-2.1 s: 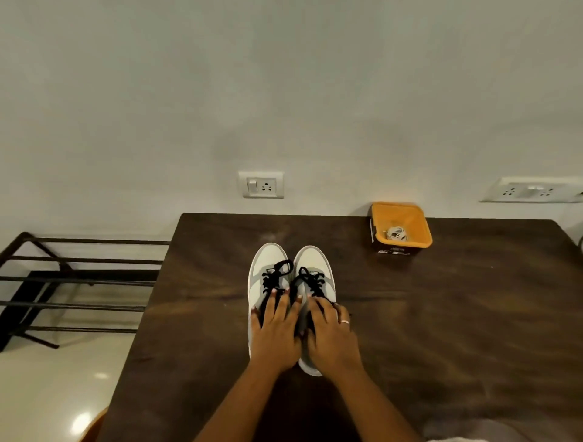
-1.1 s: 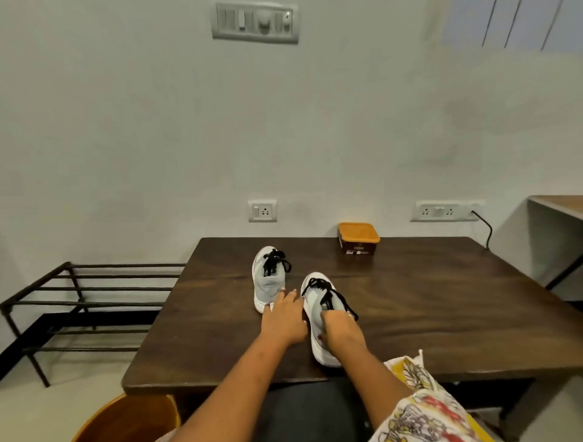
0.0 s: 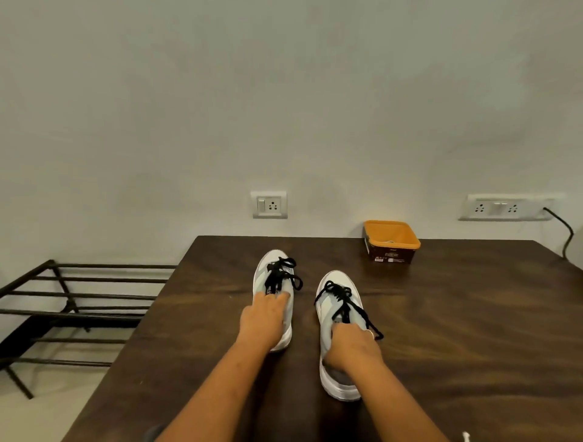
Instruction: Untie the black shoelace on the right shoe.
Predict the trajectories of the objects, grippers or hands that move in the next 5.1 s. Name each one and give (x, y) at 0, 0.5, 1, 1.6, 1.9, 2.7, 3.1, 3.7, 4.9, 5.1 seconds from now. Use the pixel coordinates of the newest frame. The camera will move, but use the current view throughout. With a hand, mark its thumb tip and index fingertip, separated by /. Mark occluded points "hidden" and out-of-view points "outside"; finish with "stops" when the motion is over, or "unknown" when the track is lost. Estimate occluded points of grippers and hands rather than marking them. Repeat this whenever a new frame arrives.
grey and white sneaker: (340, 330) (329, 349) (324, 361) stops
grey and white sneaker: (274, 297) (240, 334) (224, 338) stops
black shoelace: (342, 295) (342, 295) (323, 310) (330, 305) (334, 309) (324, 313) (337, 313) (328, 312) (318, 313) (321, 315)
left hand: (280, 315)/(284, 291) (240, 345)/(250, 319) (309, 315)/(315, 310) (329, 318)/(332, 305) (325, 310)/(327, 314) (313, 316)/(320, 307) (326, 321)/(332, 314) (319, 307)/(327, 310) (243, 276)/(242, 262) (295, 307)/(298, 283)
right hand: (330, 351)/(335, 335) (317, 374)/(321, 356) (328, 311)/(327, 309) (344, 286)/(334, 286) (350, 292)/(349, 281) (326, 320)/(327, 315) (364, 298)/(347, 298) (327, 323)/(321, 307) (325, 316)/(321, 312) (326, 316)/(321, 314)

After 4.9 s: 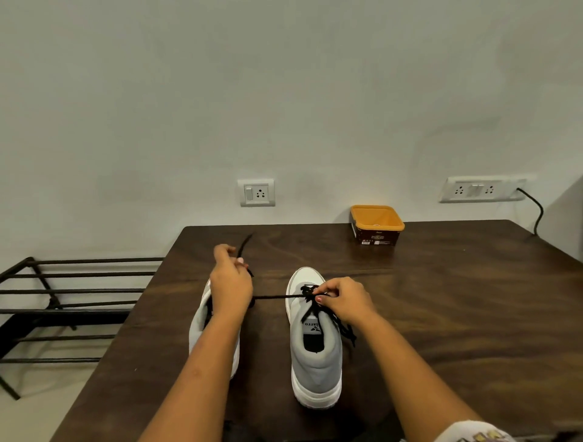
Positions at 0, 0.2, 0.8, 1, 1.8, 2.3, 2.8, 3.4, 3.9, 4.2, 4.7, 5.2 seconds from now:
black shoelace: (308, 296) (311, 298) (310, 298) (308, 298) (318, 292) (307, 300) (310, 298) (289, 290) (311, 293) (319, 297) (312, 295) (312, 295)
left hand: (233, 260)/(231, 246) (286, 288)/(288, 265) (297, 278)/(303, 285) (284, 284)/(289, 275) (303, 287)/(309, 287) (278, 284)/(280, 281) (313, 317)/(307, 296) (249, 269)/(252, 264) (291, 301)/(293, 305) (315, 301)/(307, 303) (314, 303)/(313, 298) (310, 299)/(308, 300)
right hand: (315, 296)/(311, 292) (316, 296)/(311, 294) (315, 297)/(311, 294) (314, 296)/(309, 295) (414, 262)/(409, 257) (315, 299)/(309, 293) (320, 300)/(319, 305) (300, 310)/(291, 291) (339, 269)/(336, 264) (381, 261)/(379, 262) (317, 299)/(312, 300) (320, 292)/(320, 298)

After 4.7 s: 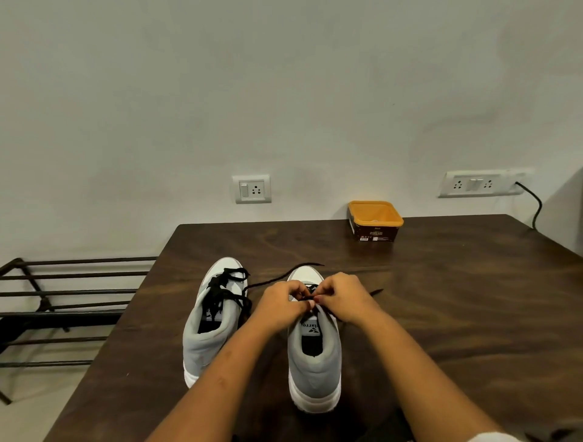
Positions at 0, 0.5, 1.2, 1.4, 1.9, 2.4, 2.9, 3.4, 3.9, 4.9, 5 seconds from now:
black shoelace: (311, 294) (311, 294) (313, 285) (305, 283) (315, 286) (330, 288) (323, 297) (310, 294) (310, 297) (317, 295) (307, 293)
left hand: (313, 302)/(312, 297) (308, 298)/(307, 300) (294, 285)/(301, 276) (260, 254)/(261, 252) (295, 292)/(288, 291) (312, 299)/(320, 282) (301, 305)/(312, 283) (293, 291)/(278, 306) (305, 300)/(311, 288) (319, 295)/(320, 300) (298, 281)/(299, 285)
right hand: (316, 298)/(310, 299) (319, 290)/(319, 296) (331, 299)/(328, 309) (331, 296)/(327, 305) (325, 266)/(320, 278) (395, 256)/(404, 233) (432, 303)/(462, 290) (333, 292)/(326, 288) (313, 303)/(312, 294) (328, 306)/(324, 303) (332, 304)/(329, 305)

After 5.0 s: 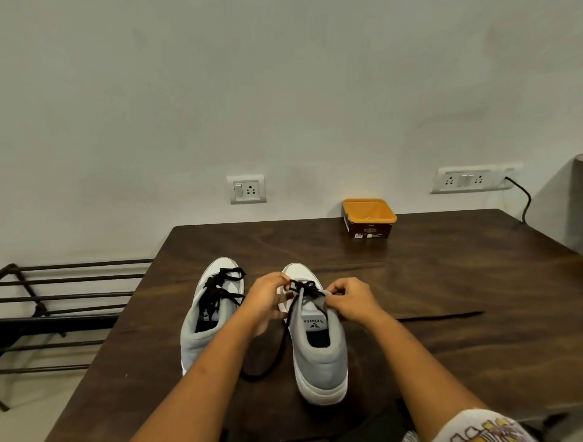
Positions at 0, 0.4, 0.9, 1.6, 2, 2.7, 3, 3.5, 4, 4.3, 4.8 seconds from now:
black shoelace: (302, 290) (315, 296) (298, 291) (295, 287) (308, 291) (288, 298) (300, 294) (306, 286) (304, 287) (302, 288) (299, 289)
left hand: (293, 279)/(294, 283) (315, 290)/(312, 290) (274, 263)/(275, 269) (242, 243)/(253, 251) (312, 289)/(309, 286) (230, 254)/(234, 258) (280, 306)/(266, 312) (298, 296)/(292, 300) (295, 299)/(293, 303) (296, 299)/(297, 299) (292, 298)/(295, 296)
right hand: (327, 300)/(324, 301) (317, 296)/(321, 298) (319, 298)/(321, 300) (319, 297)/(323, 298) (318, 298)/(323, 300) (320, 297)/(317, 291) (317, 295)/(303, 289) (320, 281)/(312, 283) (311, 289)/(297, 281) (306, 272)/(305, 279) (298, 300)/(298, 297)

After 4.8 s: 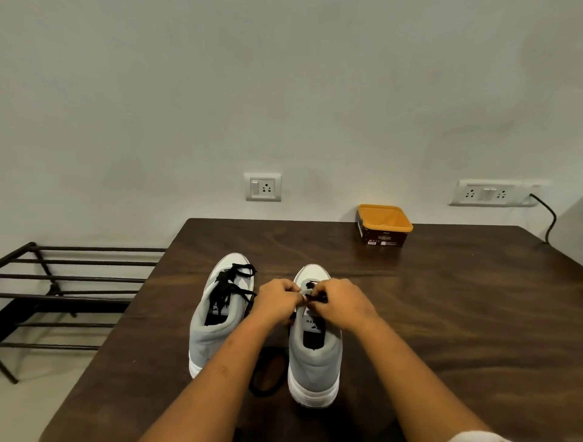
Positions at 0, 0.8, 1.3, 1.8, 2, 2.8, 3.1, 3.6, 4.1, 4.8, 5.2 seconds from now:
black shoelace: (312, 292) (337, 299) (322, 289) (318, 289) (317, 286) (309, 288) (327, 294) (326, 294) (305, 284) (320, 290) (301, 294)
left hand: (304, 299)/(307, 299) (310, 293)/(323, 281) (315, 286)/(316, 284) (311, 285)/(315, 288) (307, 277)/(310, 281) (289, 265)/(297, 269) (321, 284)/(321, 282) (321, 281)/(323, 282) (251, 246)/(251, 242) (323, 286)/(316, 283) (255, 261)/(251, 264)
right hand: (310, 302)/(309, 299) (372, 285)/(372, 270) (330, 297)/(320, 295) (325, 300)/(323, 296) (330, 294)/(328, 296) (330, 292)/(329, 292) (330, 292)/(330, 292) (330, 291)/(331, 294) (331, 290)/(332, 295) (329, 292)/(325, 290) (329, 295)/(318, 281)

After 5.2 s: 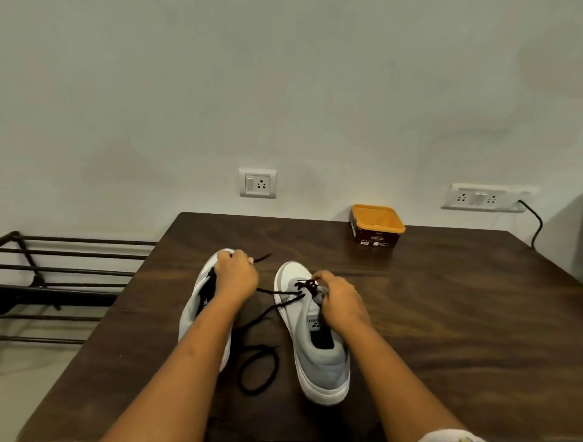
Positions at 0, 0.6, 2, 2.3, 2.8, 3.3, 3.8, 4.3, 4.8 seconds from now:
black shoelace: (293, 292) (308, 285) (308, 283) (310, 282) (311, 287) (341, 288) (330, 302) (311, 290) (306, 286)
left hand: (248, 258)/(244, 261) (309, 296)/(302, 290) (299, 286)/(300, 286) (298, 285)/(298, 285) (297, 288)/(298, 284) (298, 286)/(301, 280) (303, 288)/(311, 279) (308, 285)/(305, 287) (298, 281)/(305, 282)
right hand: (321, 294)/(311, 279) (315, 286)/(315, 287) (309, 282)/(307, 281) (332, 262)/(324, 265) (310, 290)/(309, 285) (363, 250)/(362, 254) (320, 290)/(322, 276) (316, 290)/(313, 291) (319, 288)/(316, 291)

